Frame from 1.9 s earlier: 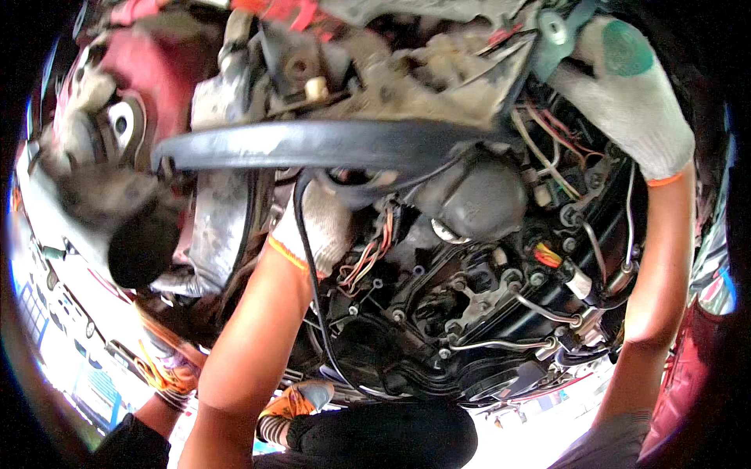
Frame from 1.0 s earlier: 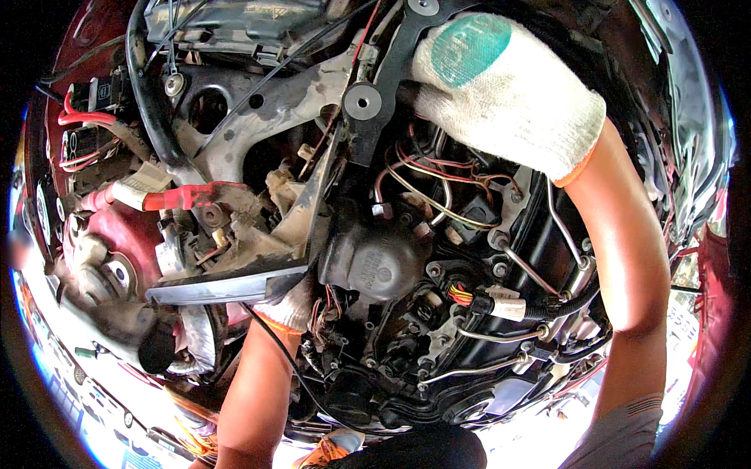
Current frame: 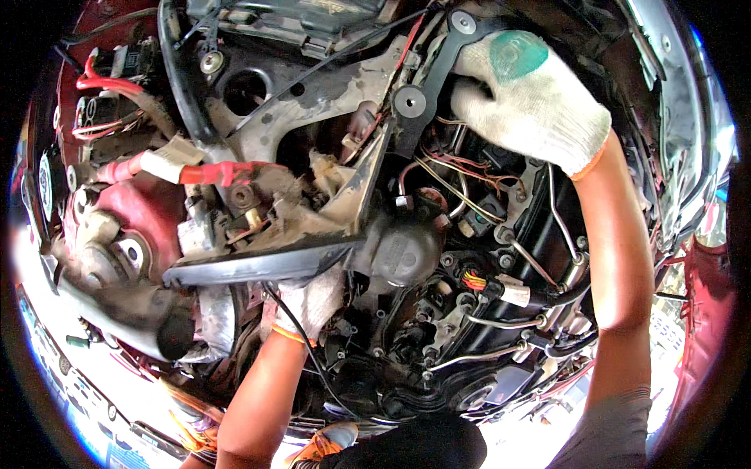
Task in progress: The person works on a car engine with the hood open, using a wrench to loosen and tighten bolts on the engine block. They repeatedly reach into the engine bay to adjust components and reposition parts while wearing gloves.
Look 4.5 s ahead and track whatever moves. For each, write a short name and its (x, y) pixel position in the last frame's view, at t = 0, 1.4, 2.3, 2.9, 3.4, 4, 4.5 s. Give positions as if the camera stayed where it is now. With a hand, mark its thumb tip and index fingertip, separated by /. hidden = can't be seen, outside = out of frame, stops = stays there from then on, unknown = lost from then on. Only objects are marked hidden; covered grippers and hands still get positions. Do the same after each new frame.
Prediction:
left hand: (338, 262)/(338, 238) (335, 349)/(319, 315) (309, 247)/(323, 231) (290, 263)/(308, 263) (325, 313)/(347, 295) (311, 270)/(320, 256) (423, 300)/(414, 280)
right hand: (460, 89)/(459, 80) (536, 240)/(541, 197) (485, 369)/(504, 357) (479, 366)/(502, 355) (480, 369)/(503, 360) (476, 371)/(499, 365) (481, 374)/(502, 369)

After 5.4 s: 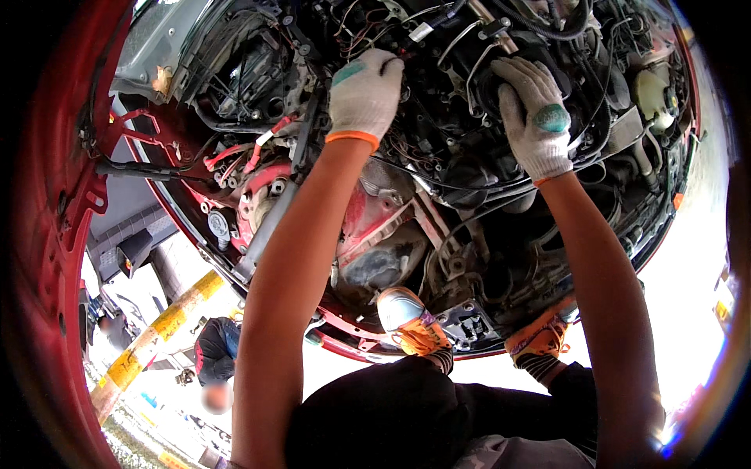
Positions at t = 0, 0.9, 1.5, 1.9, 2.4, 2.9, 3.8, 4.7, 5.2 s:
bundle of thin multicolored wires: (405, 147) (405, 147) (391, 143) (393, 141) (407, 135) (421, 132) (407, 137) (405, 130) (405, 130)
left hand: (397, 67)/(389, 60) (417, 67)/(407, 61) (402, 181)/(394, 174) (380, 180)/(377, 171) (383, 172)/(380, 165) (384, 176)/(379, 165) (377, 181)/(370, 173) (387, 179)/(389, 167) (389, 141)/(395, 133)
right hand: (506, 85)/(500, 64) (508, 85)/(502, 63) (510, 82)/(503, 61) (421, 140)/(414, 128) (401, 110)/(399, 106) (425, 110)/(414, 103) (404, 97)/(400, 87) (512, 72)/(506, 61) (513, 69)/(506, 59)

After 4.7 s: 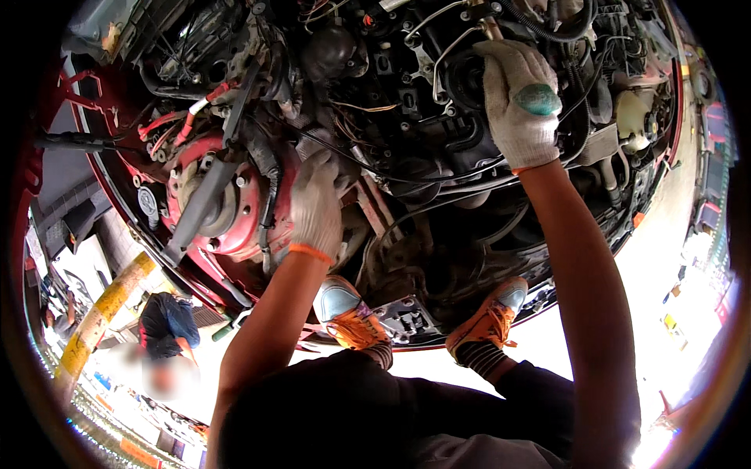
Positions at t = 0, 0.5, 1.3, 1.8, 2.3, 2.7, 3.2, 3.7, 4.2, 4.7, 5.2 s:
bundle of thin multicolored wires: (358, 108) (358, 108) (358, 108) (358, 108) (358, 108) (369, 89) hidden hidden hidden hidden hidden
left hand: (327, 160)/(331, 147) (335, 119)/(344, 110) (323, 93)/(335, 78) (309, 89)/(326, 76) (317, 104)/(324, 92) (339, 84)/(331, 80) (346, 89)/(328, 85) (340, 81)/(333, 84) (338, 80)/(337, 86) (335, 111)/(334, 102) (341, 121)/(346, 117)
right hand: (487, 60)/(483, 47) (489, 57)/(483, 45) (496, 60)/(488, 47) (491, 59)/(485, 45) (491, 59)/(484, 45) (482, 60)/(479, 45) (360, 117)/(357, 99) (368, 114)/(359, 103) (362, 114)/(356, 104) (358, 119)/(350, 100) (350, 107)/(345, 96)

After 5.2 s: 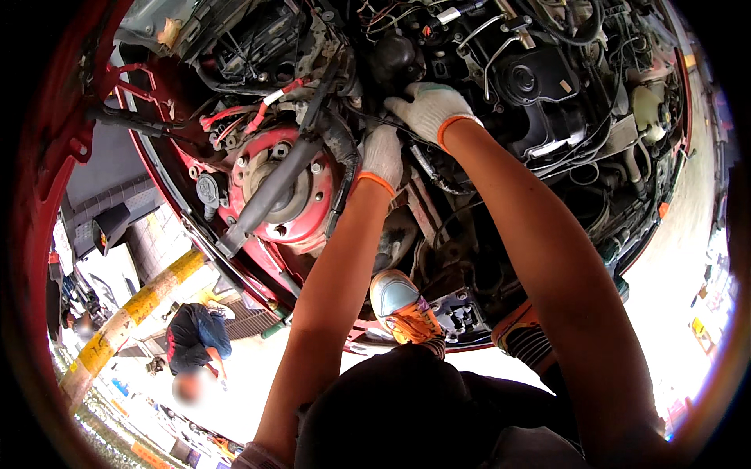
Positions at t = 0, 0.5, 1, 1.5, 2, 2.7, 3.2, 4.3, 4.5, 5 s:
bundle of thin multicolored wires: hidden (415, 119) (415, 116) (414, 114) (413, 111) (428, 132) stops
left hand: (401, 128)/(405, 125) (387, 119)/(395, 109) (389, 119)/(401, 112) (389, 119)/(397, 115) (399, 148)/(397, 142) (399, 118)/(402, 122) (396, 129)/(394, 117) (397, 121)/(399, 114) (406, 120)/(402, 118) (369, 133)/(377, 126)
right hand: (414, 113)/(407, 104) (434, 109)/(429, 101) (412, 127)/(425, 128) (415, 135)/(425, 135) (427, 120)/(437, 116) (545, 56)/(543, 42) stops

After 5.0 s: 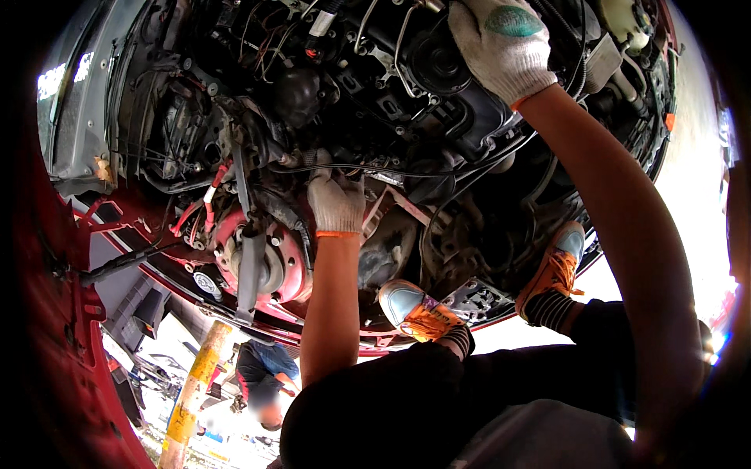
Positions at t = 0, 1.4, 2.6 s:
left hand: (317, 160)/(324, 147) (323, 141)/(324, 138) (350, 132)/(345, 144)

